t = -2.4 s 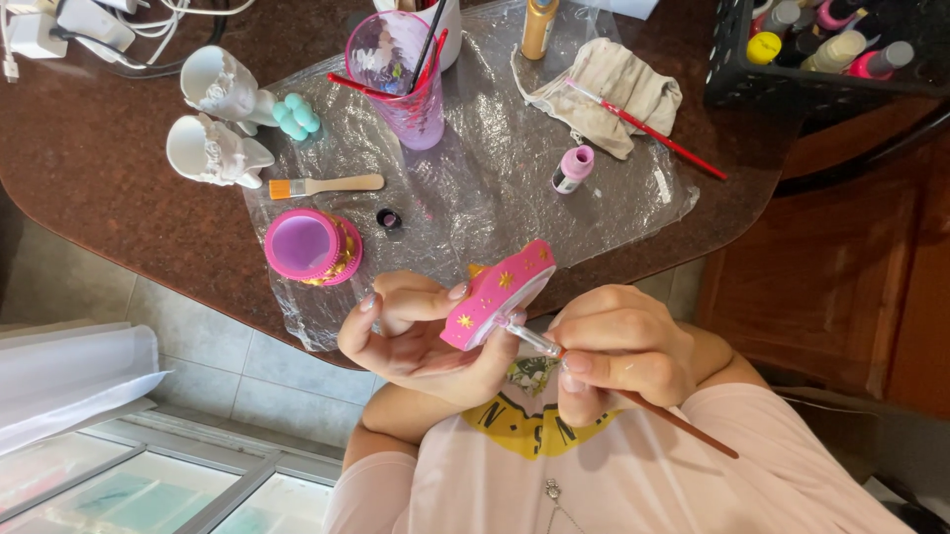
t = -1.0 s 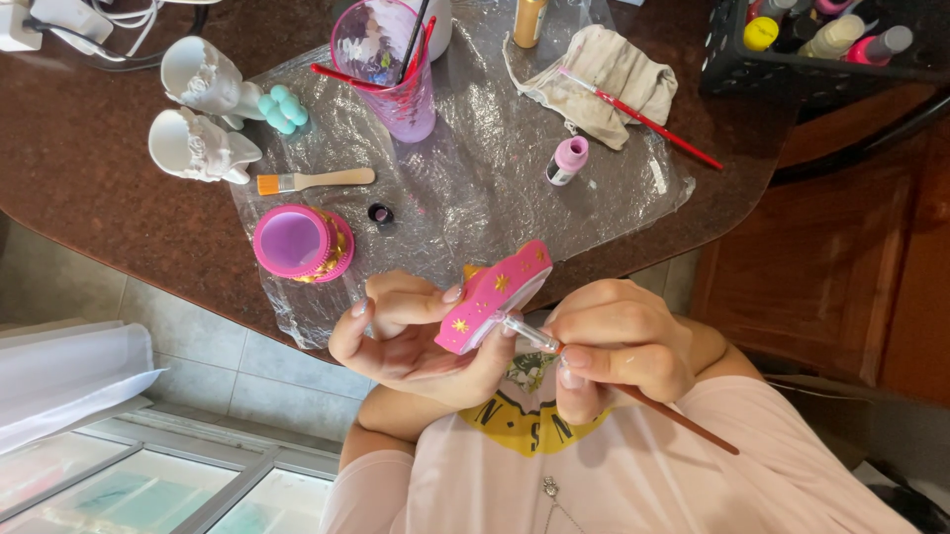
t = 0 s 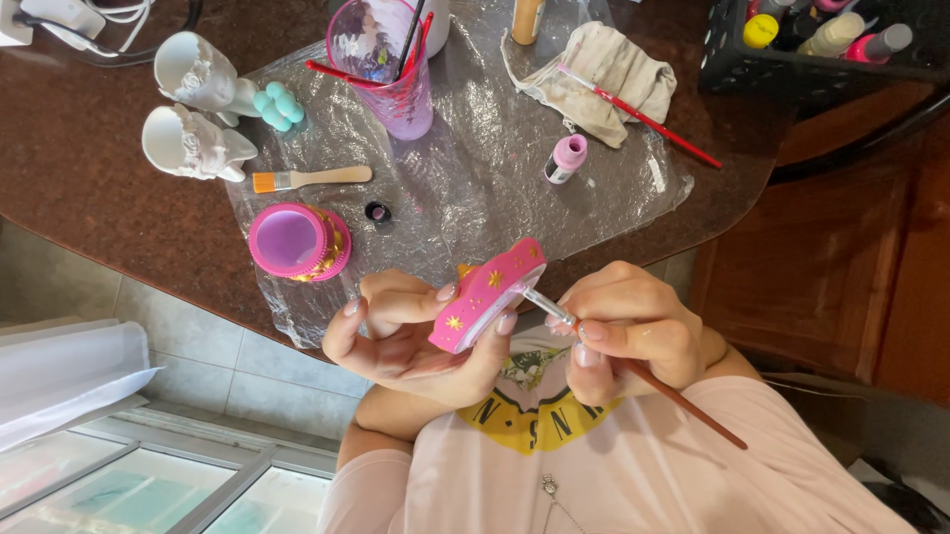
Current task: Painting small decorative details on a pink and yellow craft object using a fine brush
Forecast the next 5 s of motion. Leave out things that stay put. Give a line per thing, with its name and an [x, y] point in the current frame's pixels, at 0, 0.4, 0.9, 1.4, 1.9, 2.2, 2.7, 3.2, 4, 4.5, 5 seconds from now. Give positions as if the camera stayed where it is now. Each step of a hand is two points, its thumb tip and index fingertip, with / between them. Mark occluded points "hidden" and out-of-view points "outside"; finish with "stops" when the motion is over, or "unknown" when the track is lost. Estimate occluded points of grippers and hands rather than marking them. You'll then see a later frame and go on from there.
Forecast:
pink lid with gold stars: [488, 294] [483, 288] [474, 256] [472, 263] [470, 263] [473, 264] [466, 261] [464, 265] [481, 278] stops
long brown-handled paintbrush: [631, 365] [640, 361] [677, 306] [651, 315] [684, 297] [660, 328] [614, 402] [643, 386] [719, 337] [689, 382] [676, 375]
left hand: [499, 315]/[363, 313] [493, 307]/[356, 307] [487, 270]/[376, 216] [483, 278]/[376, 234] [493, 273]/[377, 243] [485, 278]/[380, 241] [487, 270]/[374, 254] [485, 272]/[369, 257] [493, 291]/[372, 261] [501, 292]/[377, 262] [501, 289]/[389, 240]
right hand: [585, 348]/[598, 332] [587, 345]/[602, 328] [555, 299]/[558, 280] [529, 303]/[529, 284] [560, 278]/[568, 255] [539, 307]/[539, 289] [535, 342]/[535, 326] [550, 328]/[548, 306] [601, 295]/[598, 280] [584, 327]/[581, 308] [578, 325]/[572, 307]

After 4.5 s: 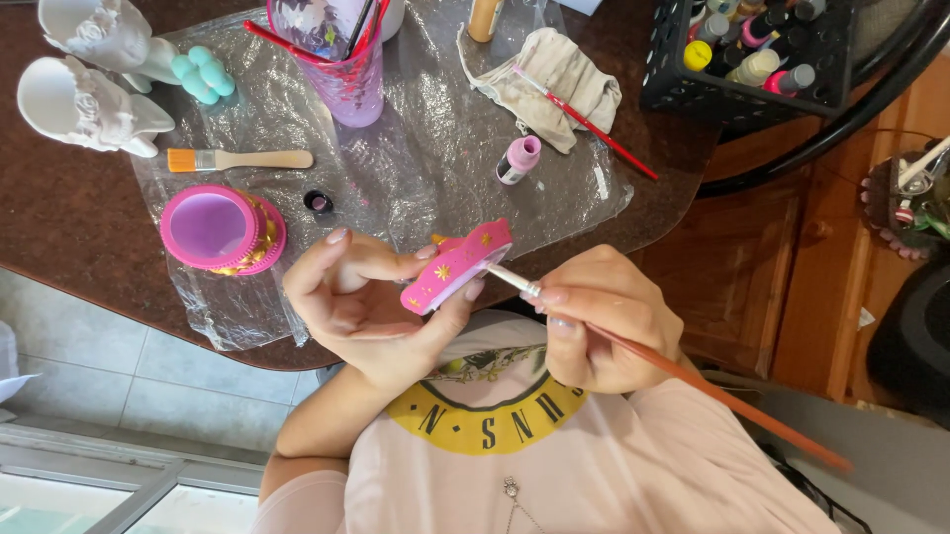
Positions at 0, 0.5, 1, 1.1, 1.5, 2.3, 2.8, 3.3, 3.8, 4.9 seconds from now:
pink lid with gold stars: [457, 266] [456, 262] [423, 240] [426, 243] [429, 265] [419, 256] [387, 310] [392, 320] [394, 323] [395, 330]
long brown-handled paintbrush: [663, 365] [649, 358] [714, 236] [685, 222] [622, 236] [682, 297] [594, 346] [556, 368] [545, 377] [551, 368]
left hand: [469, 280]/[339, 244] [468, 277]/[350, 221] [430, 254]/[328, 205] [434, 253]/[332, 212] [438, 278]/[336, 239] [425, 272]/[325, 224] [404, 318]/[252, 393] [410, 320]/[272, 430] [413, 328]/[274, 435] [417, 336]/[276, 443]
right hand: [561, 315]/[559, 296] [554, 313]/[548, 295] [633, 204]/[621, 196] [612, 194]/[609, 186] [573, 197]/[567, 200] [641, 258]/[655, 263] [563, 343]/[560, 321] [527, 362]/[536, 352] [519, 378]/[525, 363] [526, 364]/[530, 353]

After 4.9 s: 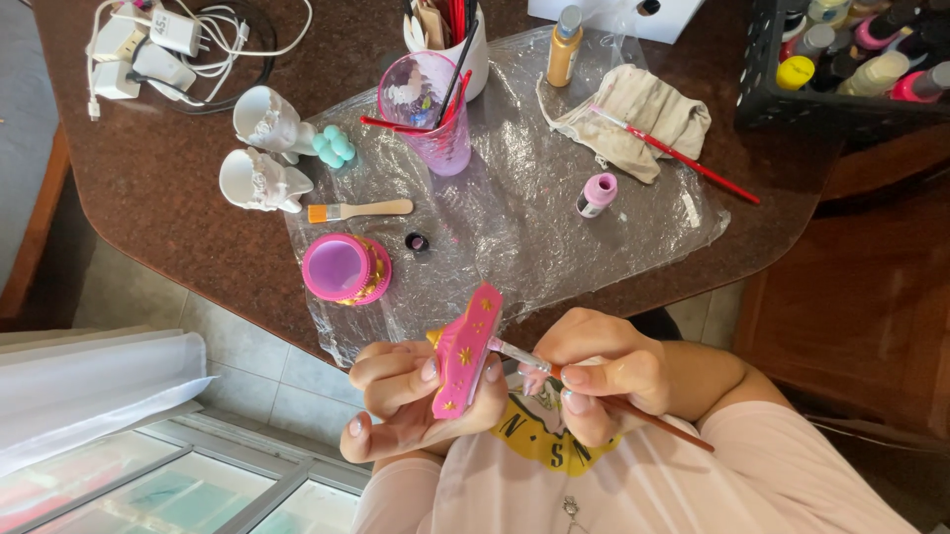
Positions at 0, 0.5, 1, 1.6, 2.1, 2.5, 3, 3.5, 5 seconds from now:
pink lid with gold stars: [466, 352] [465, 356] [465, 358] [449, 317] [460, 321] [465, 334] [482, 342] [491, 343] [477, 322]
long brown-handled paintbrush: [600, 395] [601, 388] [605, 380] [617, 392] [606, 392] [672, 380] [683, 399] [635, 466] [630, 426]
left hand: [488, 359]/[373, 430] [488, 366]/[370, 435] [487, 367]/[370, 435] [452, 339]/[347, 316] [465, 340]/[359, 314] [484, 355]/[349, 328] [500, 358]/[360, 355] [504, 359]/[386, 367] [496, 337]/[380, 306]
right hand: [577, 389]/[577, 379] [576, 383]/[576, 368] [577, 370]/[577, 358] [575, 377]/[587, 361] [559, 382]/[562, 360] [604, 365]/[597, 357] [609, 372]/[602, 363] [577, 433]/[575, 426] [570, 381]/[564, 378]

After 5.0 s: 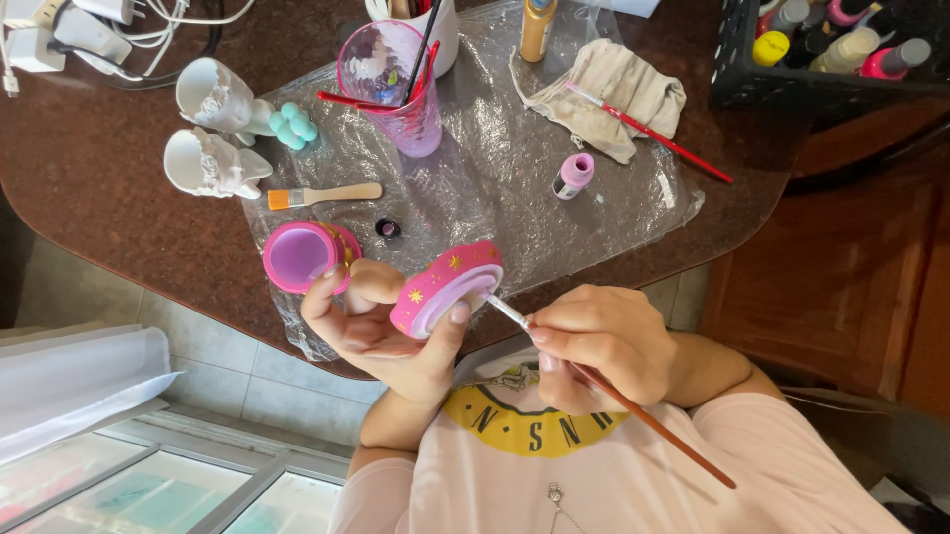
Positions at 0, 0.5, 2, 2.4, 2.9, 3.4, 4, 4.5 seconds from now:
pink lid with gold stars: [447, 289] [451, 271] [488, 343] [471, 308] [457, 301] [466, 295] [479, 279] [485, 322]
long brown-handled paintbrush: [607, 389] [564, 273] [571, 294] [566, 281] [524, 296] [706, 231] [582, 265] [676, 256]
left hand: [467, 305]/[339, 274] [465, 285]/[353, 239] [434, 395]/[401, 414] [448, 356]/[388, 371] [453, 350]/[420, 347] [465, 309]/[355, 263] [488, 290]/[380, 213] [464, 368]/[410, 369]
right hand: [546, 346]/[539, 343] [484, 315]/[514, 206] [508, 341]/[514, 290] [507, 313]/[509, 274] [495, 290]/[466, 283] [574, 294]/[666, 217] [503, 287]/[540, 225] [617, 343]/[654, 200]

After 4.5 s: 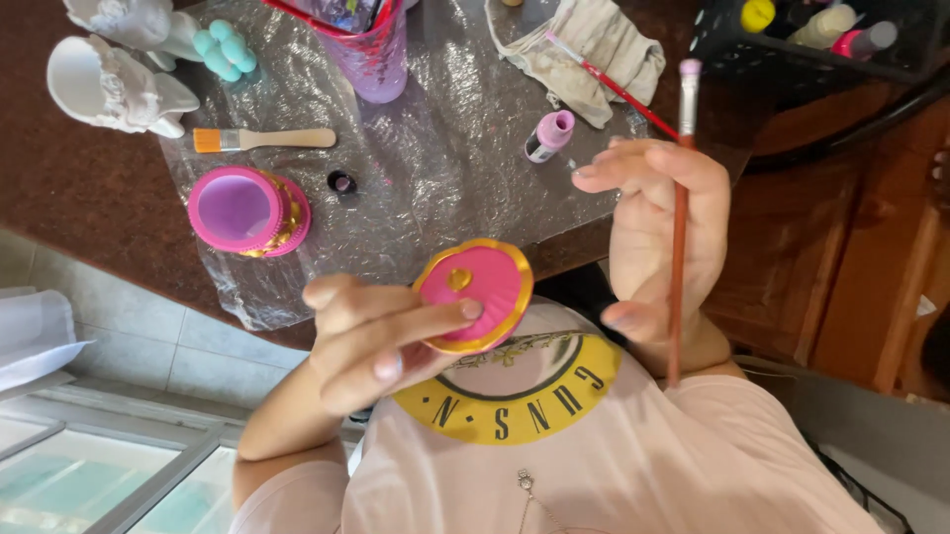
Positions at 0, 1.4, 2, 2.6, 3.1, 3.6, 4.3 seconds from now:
pink lid with gold stars: [473, 295] [484, 241] [482, 229] [477, 238] stops
long brown-handled paintbrush: [680, 225] [669, 197] [614, 308] [575, 323] stops
left hand: [444, 347]/[390, 354] [485, 244]/[422, 186] [495, 236]/[397, 178] [492, 245]/[392, 185] stops
right hand: [610, 317]/[659, 162] [607, 155]/[602, 159] [575, 287]/[584, 279] [544, 304]/[547, 297] [547, 298]/[546, 293] [541, 306]/[543, 298] [543, 305]/[545, 300]

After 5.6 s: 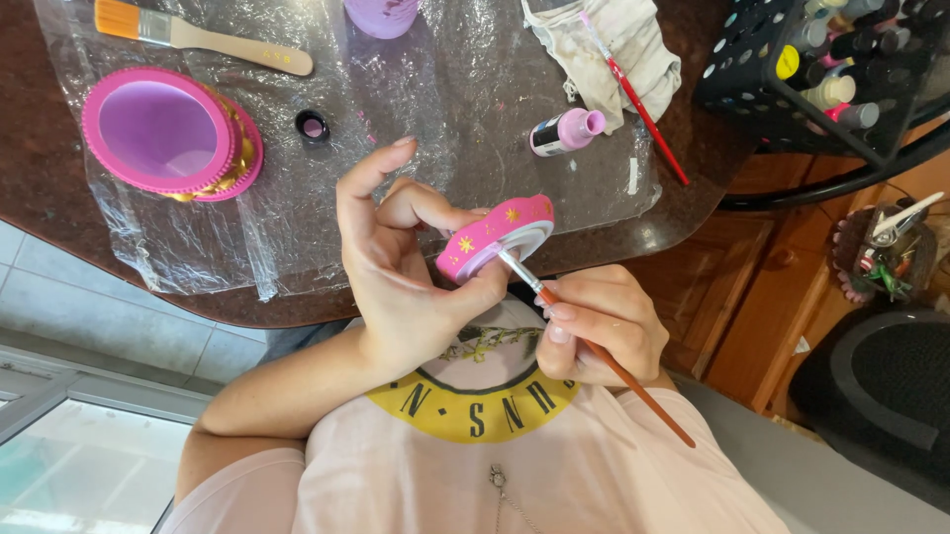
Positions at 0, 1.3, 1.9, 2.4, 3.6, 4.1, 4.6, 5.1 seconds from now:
pink lid with gold stars: [494, 239] [496, 242] [493, 242] [510, 262] [514, 278] [515, 278] [514, 277] [509, 273]
long brown-handled paintbrush: [594, 347] [607, 344] [638, 347] [663, 391] [627, 403] [628, 399] [636, 389] [637, 380]
left hand: [507, 248]/[408, 152] [506, 254]/[408, 155] [495, 261]/[382, 171] [501, 286]/[354, 224] [499, 304]/[366, 250] [503, 308]/[365, 252] [506, 300]/[370, 248] [500, 296]/[361, 245]
right hand: [559, 319]/[563, 313] [574, 314]/[577, 311] [592, 325]/[611, 320] [611, 374]/[630, 353] [584, 382]/[592, 372] [587, 375]/[597, 362] [598, 366]/[604, 352] [592, 354]/[609, 340]

